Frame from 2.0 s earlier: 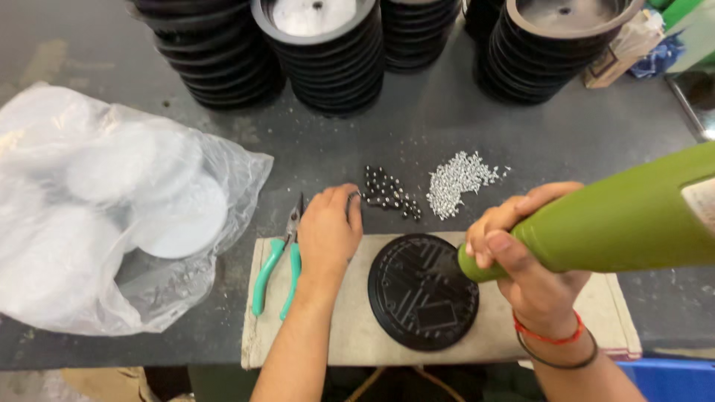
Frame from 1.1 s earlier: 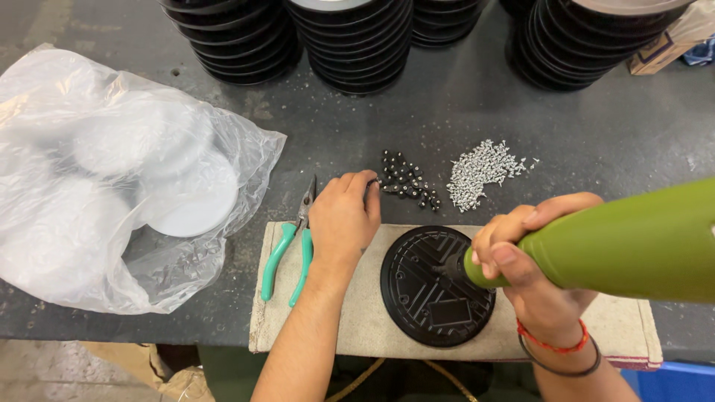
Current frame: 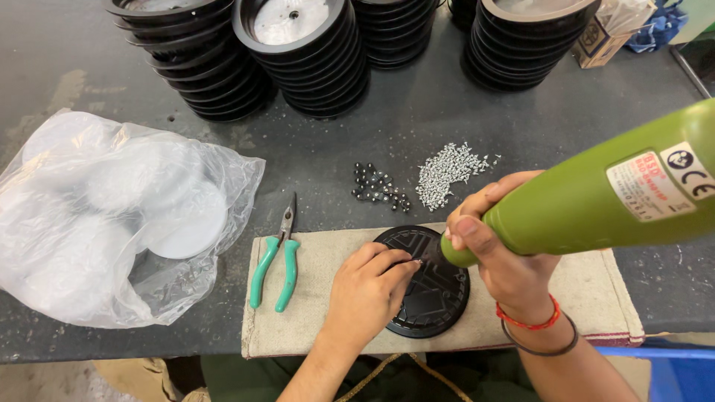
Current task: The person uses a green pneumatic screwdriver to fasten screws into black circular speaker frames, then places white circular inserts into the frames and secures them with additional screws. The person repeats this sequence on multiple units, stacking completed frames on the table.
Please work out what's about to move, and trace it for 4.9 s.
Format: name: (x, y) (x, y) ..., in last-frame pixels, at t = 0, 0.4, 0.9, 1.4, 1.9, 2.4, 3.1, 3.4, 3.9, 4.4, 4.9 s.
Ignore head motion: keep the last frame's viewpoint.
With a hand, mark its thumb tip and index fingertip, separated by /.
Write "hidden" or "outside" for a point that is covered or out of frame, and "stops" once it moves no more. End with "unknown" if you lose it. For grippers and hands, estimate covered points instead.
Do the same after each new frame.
green pneumatic screwdriver: (587, 201) (565, 209) (555, 211) (549, 207) (552, 205) (581, 212) (583, 206) (586, 203) (589, 203) (594, 200) (595, 199)
left hand: (411, 275)/(415, 263) (408, 274)/(412, 264) (408, 274)/(411, 263) (407, 272)/(411, 264) (385, 270)/(394, 252) (415, 276)/(410, 259) (413, 276)/(408, 261) stops
right hand: (464, 220)/(495, 191) (467, 221)/(496, 196) (471, 218)/(500, 196) (463, 219)/(489, 199) (459, 221)/(487, 198) (476, 231)/(505, 199) (470, 230)/(500, 198) (464, 226)/(494, 195) (470, 228)/(499, 195) stops

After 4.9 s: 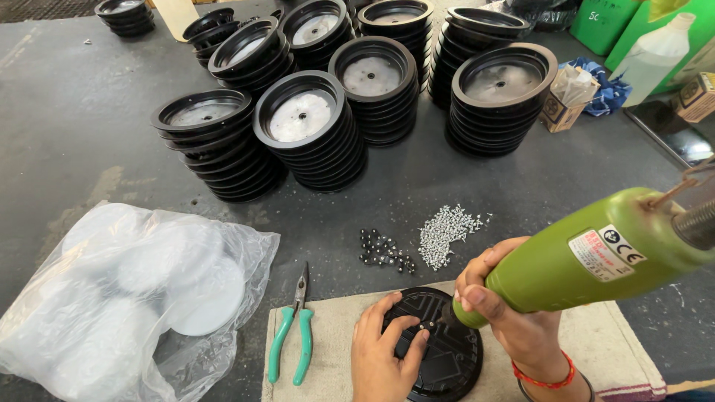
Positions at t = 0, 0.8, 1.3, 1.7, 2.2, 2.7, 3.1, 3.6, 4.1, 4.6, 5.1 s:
green pneumatic screwdriver: (570, 257) (558, 253) (545, 264) (538, 268) (518, 256) (554, 266) (552, 265) (542, 279) (574, 238) (610, 209) (610, 209)
black circular speaker frame: (429, 343) (430, 340) (430, 339) (431, 339) (430, 339) (429, 339) (430, 339) (430, 339) (436, 357) (409, 339) (395, 332)
left hand: (424, 336)/(414, 322) (428, 339)/(410, 319) (428, 338)/(410, 318) (427, 339)/(409, 320) (438, 344)/(400, 301) (433, 344)/(411, 315) (432, 342)/(411, 315) (433, 343)/(411, 316) outside/(412, 344) (377, 321)/(370, 304) (194, 305)/(176, 307)
right hand: (471, 289)/(491, 259) (481, 266)/(499, 247) (467, 279)/(484, 258) (468, 282)/(485, 258) (443, 276)/(460, 256) (481, 279)/(502, 261) (466, 280)/(485, 260) (449, 290)/(471, 270) (506, 275)/(514, 253) (534, 278)/(516, 263) (491, 304)/(487, 295)

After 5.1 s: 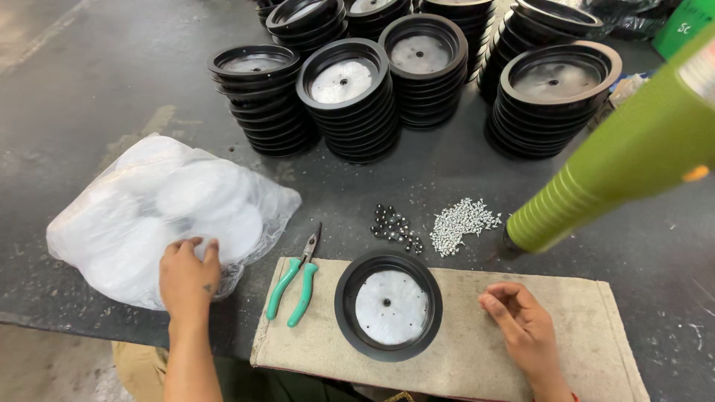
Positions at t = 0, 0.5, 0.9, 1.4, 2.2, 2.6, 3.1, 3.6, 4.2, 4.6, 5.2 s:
black circular speaker frame: (389, 305) (389, 305) (389, 305) (389, 305) (389, 305) (394, 300) (432, 337) (439, 341) (433, 364) (430, 365) (426, 370)
white circular insert: (227, 231) (229, 225) (244, 239) (248, 245) (410, 338) (422, 331) (445, 353) (447, 354) hidden hidden hidden
left hand: (215, 238)/(199, 236) (265, 231)/(189, 219) (267, 240)/(192, 219) (265, 228)/(229, 210) (393, 362)/(397, 339) (355, 293)/(347, 278) (412, 370)/(418, 315) (422, 386)/(426, 322) (408, 391)/(422, 341) (413, 389)/(418, 341) (428, 399)/(412, 344)
right hand: (491, 301)/(489, 292) (489, 299)/(486, 290) (489, 298)/(486, 290) (494, 298)/(492, 292) (445, 362)/(440, 334) (470, 338)/(465, 318) (462, 354)/(475, 320) (437, 363)/(469, 343) (431, 371)/(444, 312) (429, 377)/(435, 331) (432, 365)/(431, 333)

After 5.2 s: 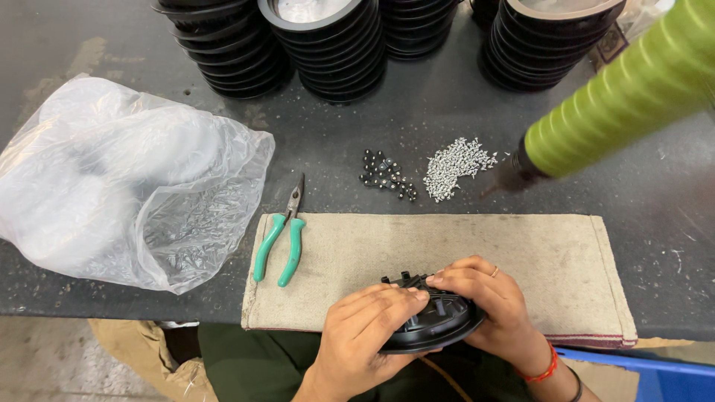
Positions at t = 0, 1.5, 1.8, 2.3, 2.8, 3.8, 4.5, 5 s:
green pneumatic screwdriver: (626, 98) (626, 98) (626, 98) (626, 98) (626, 98) (650, 17) (661, 237) (644, 230)
black circular speaker frame: (430, 317) (440, 296) (423, 297) (424, 299) (422, 298) (440, 285) (442, 285) (445, 281)
left hand: (439, 348)/(422, 296) (443, 324)/(435, 272) (445, 323)/(435, 272) (441, 320)/(436, 274) (443, 322)/(433, 270) (438, 312)/(431, 260) (444, 310)/(435, 258) (450, 304)/(443, 253)
right hand: (436, 312)/(437, 282) (461, 200)/(461, 191) (461, 311)/(459, 300) (474, 311)/(459, 303) (490, 314)/(457, 301) (543, 91)/(563, 42) (637, 261)/(626, 223) (557, 242)/(591, 203)

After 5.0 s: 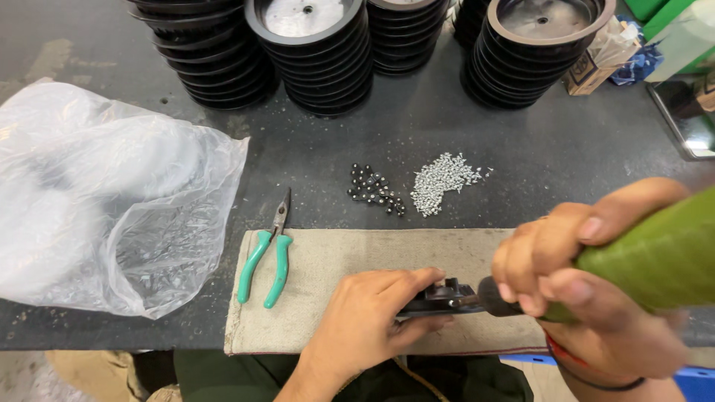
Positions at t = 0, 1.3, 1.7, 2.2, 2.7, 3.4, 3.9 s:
green pneumatic screwdriver: (642, 262) (662, 81) stops
black circular speaker frame: (438, 300) (414, 316) (419, 328) (429, 316) (430, 320) (429, 319) (441, 313)
left hand: (446, 326)/(438, 274) (399, 341)/(397, 294) (440, 358)/(424, 300) (446, 340)/(431, 293) (451, 349)/(428, 302) (456, 346)/(441, 299) (456, 339)/(438, 292)
right hand: (563, 276)/(594, 236) (442, 335)/(443, 300) (436, 341)/(443, 308) (457, 213)/(455, 205) (456, 226)/(455, 225) (473, 336)/(471, 326) (555, 220)/(571, 216)

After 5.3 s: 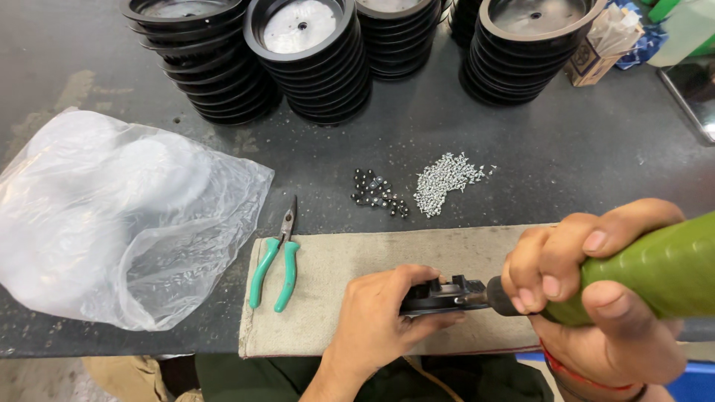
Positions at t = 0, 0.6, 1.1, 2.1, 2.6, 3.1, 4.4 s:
green pneumatic screwdriver: (648, 274) (662, 200) (672, 108) (672, 108) (672, 108) (672, 108) (593, 247)
black circular speaker frame: (440, 297) (448, 289) (464, 325) outside outside hidden hidden
white circular insert: hidden hidden (465, 331) outside outside hidden hidden
black circular speaker frame: (299, 22) (299, 22) (299, 22) outside (395, 293) (417, 298) (417, 298)
left hand: (459, 320)/(431, 278) (464, 314)/(435, 271) (429, 310)/(424, 284) (307, 23)/(304, 2) (403, 332)/(381, 293) (412, 377)/(405, 324) (354, 194)/(351, 185)
right hand: (608, 290)/(598, 259) (583, 263)/(570, 210) (490, 332)/(495, 293) outside/(713, 285) (699, 240)/(714, 239) outside (470, 245)/(492, 220)

